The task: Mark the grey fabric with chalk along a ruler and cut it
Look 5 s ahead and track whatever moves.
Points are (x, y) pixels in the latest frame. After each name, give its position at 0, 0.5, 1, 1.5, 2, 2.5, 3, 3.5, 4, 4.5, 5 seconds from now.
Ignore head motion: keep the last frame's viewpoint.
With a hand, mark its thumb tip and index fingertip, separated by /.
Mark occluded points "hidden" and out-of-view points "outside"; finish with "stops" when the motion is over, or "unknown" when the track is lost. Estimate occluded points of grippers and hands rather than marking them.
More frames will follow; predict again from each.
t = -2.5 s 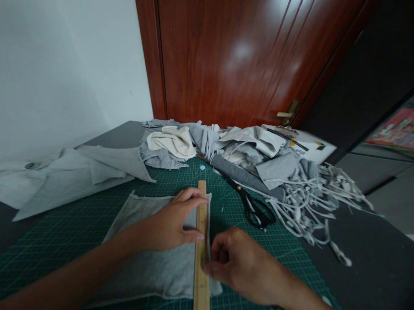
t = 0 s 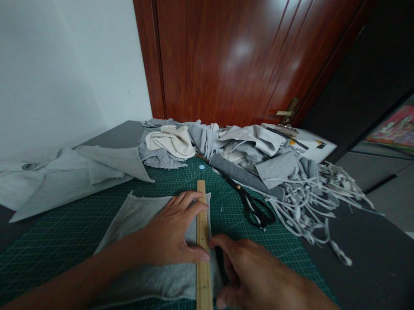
right hand: outside/(210, 260) (216, 238)/(211, 227) (206, 203)/(207, 202) (203, 207)/(205, 204) (209, 202)/(207, 209) (202, 212)/(203, 195) (201, 212)/(209, 216) (210, 207)/(207, 209) (205, 221)/(204, 202) (211, 220)/(207, 199) (211, 233)/(202, 205)

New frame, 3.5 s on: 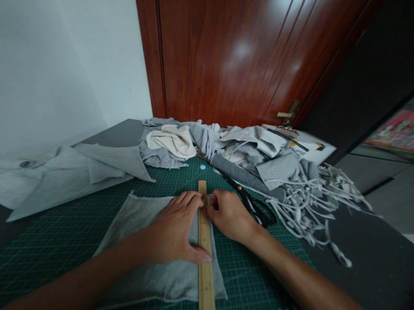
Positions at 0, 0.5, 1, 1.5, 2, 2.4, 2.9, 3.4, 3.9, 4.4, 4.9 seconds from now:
light blue tailor's chalk: (202, 167) (202, 167) (202, 167) (202, 167) (202, 167) (202, 167) (202, 167) (202, 167) (203, 167) (208, 182) (217, 288)
right hand: (211, 207)/(209, 210) (207, 222)/(206, 202) (212, 221)/(208, 199) (213, 234)/(204, 205) (211, 236)/(204, 205) (211, 236)/(204, 204) (206, 253)/(202, 204) (215, 256)/(205, 211) (199, 173)/(199, 166) (207, 185)/(205, 181) outside/(216, 291)

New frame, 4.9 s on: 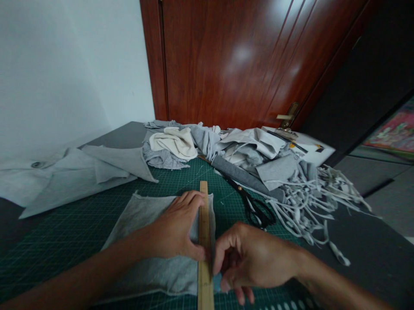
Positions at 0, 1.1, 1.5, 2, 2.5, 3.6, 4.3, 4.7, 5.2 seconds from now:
light blue tailor's chalk: (217, 281) (214, 268) (215, 276) (219, 254) (217, 273) (215, 282) (211, 230) (211, 207) (214, 201)
left hand: (204, 259)/(210, 210) (205, 260)/(211, 209) (209, 263)/(211, 211) (206, 262)/(211, 209) (209, 275)/(212, 209) (210, 290)/(213, 204) stops
right hand: (218, 303)/(216, 284) (215, 288)/(210, 265) outside/(212, 279) (220, 276)/(221, 252) (222, 305)/(217, 276) outside/(215, 289) (212, 246)/(211, 233) (209, 216)/(212, 207) (212, 204)/(214, 199)

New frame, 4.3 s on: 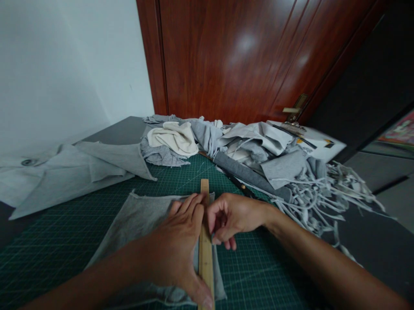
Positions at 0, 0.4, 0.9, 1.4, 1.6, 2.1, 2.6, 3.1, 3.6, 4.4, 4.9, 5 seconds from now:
light blue tailor's chalk: (213, 238) (212, 210) (216, 203) (213, 214) (213, 221) (212, 197) (209, 203) (211, 197) (211, 189) (210, 202) (209, 204) (209, 210)
right hand: (213, 254)/(213, 237) (210, 219)/(213, 208) (213, 206)/(215, 200) (214, 223)/(213, 218) (214, 228)/(214, 223) (215, 199)/(213, 196) (210, 205)/(210, 204) (210, 198)/(212, 197) (213, 189)/(212, 187) (213, 205)/(212, 204) (214, 207)/(212, 209) (215, 213)/(214, 215)

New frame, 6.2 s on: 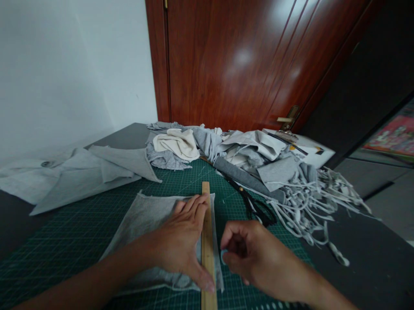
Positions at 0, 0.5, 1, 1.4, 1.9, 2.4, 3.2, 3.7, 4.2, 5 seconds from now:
wooden ruler: (207, 250) (207, 250) (207, 250) (207, 249) (208, 247) (215, 245) (265, 244) (265, 241) (202, 235) (161, 239)
grey fabric square: (166, 243) (166, 243) (166, 243) (166, 243) (166, 243) (166, 243) (165, 241) (177, 239) (181, 240) (177, 243)
light blue tailor's chalk: (224, 257) (216, 278) (221, 264) (219, 199) hidden hidden hidden hidden hidden hidden
left hand: (215, 290)/(212, 205) (214, 287)/(214, 202) (214, 287)/(213, 204) (214, 292)/(211, 204) (215, 286)/(213, 202) (204, 227)/(207, 208) (184, 237)/(203, 236) (192, 237)/(217, 222) (200, 213)/(200, 222) (198, 214)/(202, 188)
right hand: (227, 260)/(224, 259) (222, 282)/(215, 283) (224, 273)/(209, 259) (217, 198)/(221, 198) (202, 187)/(206, 184) (202, 185)/(205, 183) (232, 194)/(235, 195) (232, 189)/(240, 191) (199, 177)/(210, 188) (216, 207)/(212, 201)

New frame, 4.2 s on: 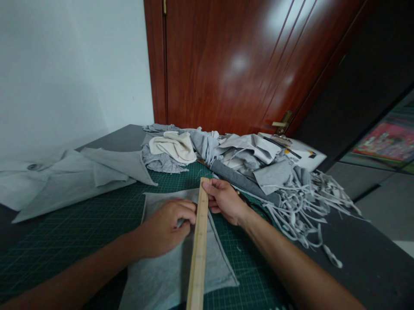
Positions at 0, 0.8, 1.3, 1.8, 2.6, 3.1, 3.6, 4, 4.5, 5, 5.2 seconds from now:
wooden ruler: (199, 241) (156, 246) (158, 245) (159, 245) (160, 247) (162, 245) stops
left hand: (197, 218)/(197, 227) (195, 219)/(199, 192) (194, 217)/(198, 192) (195, 216)/(199, 193) (193, 217)/(197, 193) (188, 212)/(192, 191) (192, 212)/(193, 190) stops
right hand: (196, 181)/(207, 192) (213, 211)/(209, 205) (195, 245)/(206, 211) (215, 262)/(211, 198) (220, 210)/(220, 199) (130, 304)/(171, 212) (171, 281)/(192, 208) outside/(201, 206) outside/(202, 208) outside/(203, 208) (202, 303)/(203, 209)

